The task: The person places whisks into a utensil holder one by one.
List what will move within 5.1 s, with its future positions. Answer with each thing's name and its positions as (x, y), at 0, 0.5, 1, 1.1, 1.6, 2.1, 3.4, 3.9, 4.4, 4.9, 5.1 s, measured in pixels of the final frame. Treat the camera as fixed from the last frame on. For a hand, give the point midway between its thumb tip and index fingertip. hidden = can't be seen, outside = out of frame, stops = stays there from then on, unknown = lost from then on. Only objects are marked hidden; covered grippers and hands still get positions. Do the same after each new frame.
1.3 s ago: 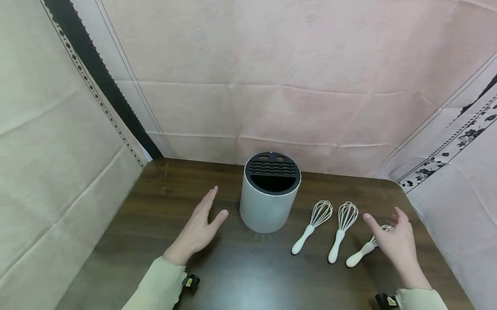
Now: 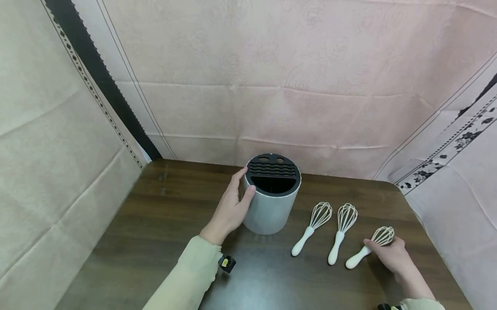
white whisk: (370, 246) (370, 248) (372, 247) (372, 247) (370, 226) (360, 209) (361, 170) (322, 165) (285, 169) (267, 173) (264, 175)
right hand: (371, 239) (370, 237) (378, 236) (377, 236) (371, 220) (361, 204) (368, 164) (327, 161) (288, 164) (268, 167) (265, 168)

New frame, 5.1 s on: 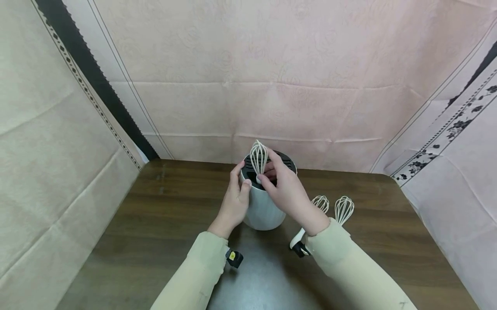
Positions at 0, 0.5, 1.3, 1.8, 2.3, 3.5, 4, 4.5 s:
right hand: (260, 162) (256, 163) (272, 162) (303, 167) (334, 182) (348, 214) stops

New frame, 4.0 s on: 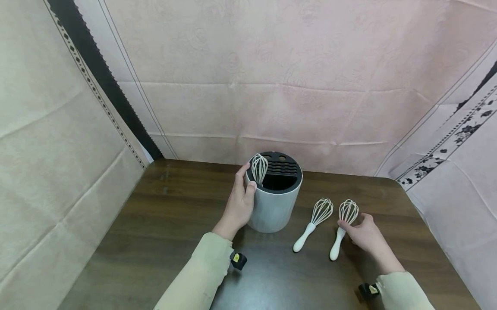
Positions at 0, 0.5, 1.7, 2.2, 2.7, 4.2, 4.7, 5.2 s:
white whisk: (342, 229) (342, 228) (351, 204) (352, 184) (348, 172) (281, 165) (276, 166) (274, 170)
right hand: (351, 218) (349, 220) (359, 191) (360, 175) (357, 164) (288, 159) (282, 162) (280, 162)

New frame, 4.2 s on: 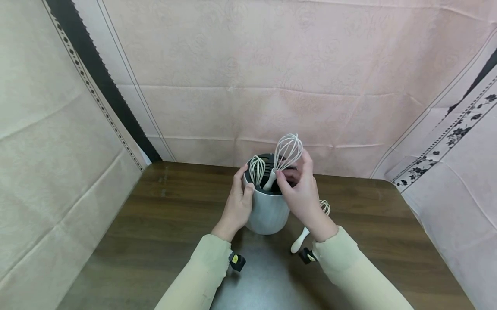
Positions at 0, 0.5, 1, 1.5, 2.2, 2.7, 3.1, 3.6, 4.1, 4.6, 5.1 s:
white whisk: (279, 166) (274, 168) (272, 172) (270, 178) stops
right hand: (285, 161) (280, 164) (278, 164) (273, 167) (280, 174) (299, 179) (315, 187) (317, 206) (314, 223) (310, 224) (315, 225)

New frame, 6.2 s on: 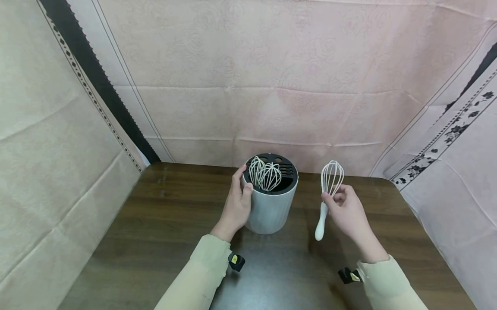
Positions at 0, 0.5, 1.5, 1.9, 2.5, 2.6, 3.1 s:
white whisk: (326, 200) (332, 188) (346, 169) (325, 166) (300, 170) (299, 170) hidden
right hand: (326, 191) (333, 181) (346, 168) (326, 165) (303, 169) (301, 169) unknown

